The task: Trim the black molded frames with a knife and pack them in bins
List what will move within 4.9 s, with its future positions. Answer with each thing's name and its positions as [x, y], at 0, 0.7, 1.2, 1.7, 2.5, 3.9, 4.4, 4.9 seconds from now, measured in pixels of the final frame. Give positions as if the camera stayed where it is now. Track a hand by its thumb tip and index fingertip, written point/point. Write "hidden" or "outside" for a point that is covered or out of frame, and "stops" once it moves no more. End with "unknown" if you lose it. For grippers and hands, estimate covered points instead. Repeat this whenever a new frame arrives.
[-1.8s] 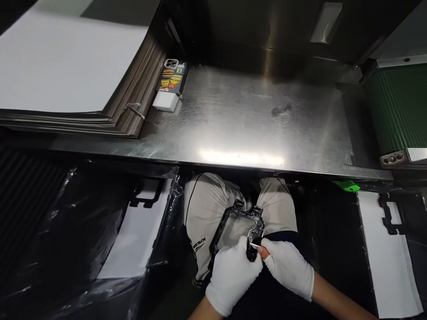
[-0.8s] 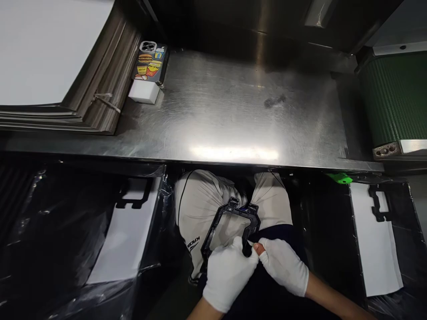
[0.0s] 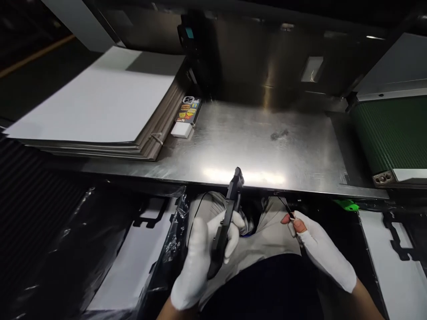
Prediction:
black molded plastic frame: [227, 220] [243, 212] [228, 157] [254, 146] [255, 149] [414, 293] hidden hidden
slim utility knife: [291, 222] [252, 221] [300, 186] [253, 171] [259, 166] [287, 155] stops
left hand: [208, 218]/[238, 234] [259, 243]/[253, 243] [228, 171]/[233, 174] [257, 151]/[256, 158] [262, 155]/[258, 165] unknown
right hand: [292, 219]/[285, 230] [254, 223]/[263, 240] [305, 186]/[302, 200] [260, 173]/[258, 170] [265, 167]/[263, 169] [425, 287]/[408, 279] unknown

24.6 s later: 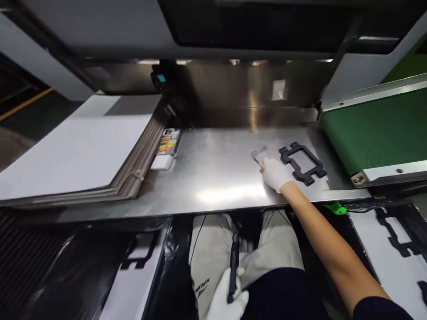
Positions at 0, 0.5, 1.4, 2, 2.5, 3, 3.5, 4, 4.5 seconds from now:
slim utility knife: [259, 163] [247, 286] [247, 290] [264, 250] [252, 282] [254, 300] [256, 300] [256, 296] [279, 270]
black molded plastic frame: [234, 265] [244, 267] [243, 268] [246, 267] [221, 267] [231, 282] [232, 280] [232, 282] hidden
left hand: [247, 288]/[243, 273] [252, 293]/[254, 281] [250, 292]/[250, 292] [243, 280]/[248, 276] [231, 258]/[236, 261] [253, 298]/[247, 290] [255, 295]/[243, 303] [256, 293]/[242, 308] unknown
right hand: [263, 168]/[265, 167] [249, 289]/[251, 302] [249, 293]/[253, 303] [257, 253]/[256, 246] [238, 283]/[241, 273] [258, 300]/[264, 310] [259, 299]/[264, 310] [258, 296]/[264, 311] [278, 270]/[280, 291]

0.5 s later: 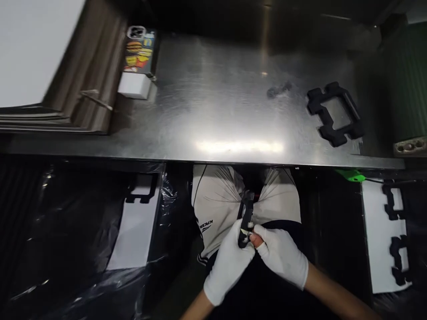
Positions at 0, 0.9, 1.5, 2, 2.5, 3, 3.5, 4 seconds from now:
slim utility knife: [248, 233] [247, 234] [269, 206] [255, 233] [252, 241] [254, 241] [254, 239] [283, 226]
black molded plastic frame: [246, 218] [244, 218] [248, 218] [222, 218] [231, 226] [232, 225] [231, 226] hidden
left hand: [253, 240]/[255, 230] [252, 239]/[251, 238] [245, 229]/[250, 225] [234, 212]/[238, 213] [252, 240]/[245, 232] [254, 238]/[241, 241] [255, 237]/[241, 245] unknown
right hand: [250, 236]/[251, 244] [249, 237]/[252, 243] [261, 209]/[260, 201] [242, 233]/[243, 223] [257, 242]/[260, 248] [257, 241]/[261, 248] [257, 239]/[260, 249] [284, 227]/[281, 241]

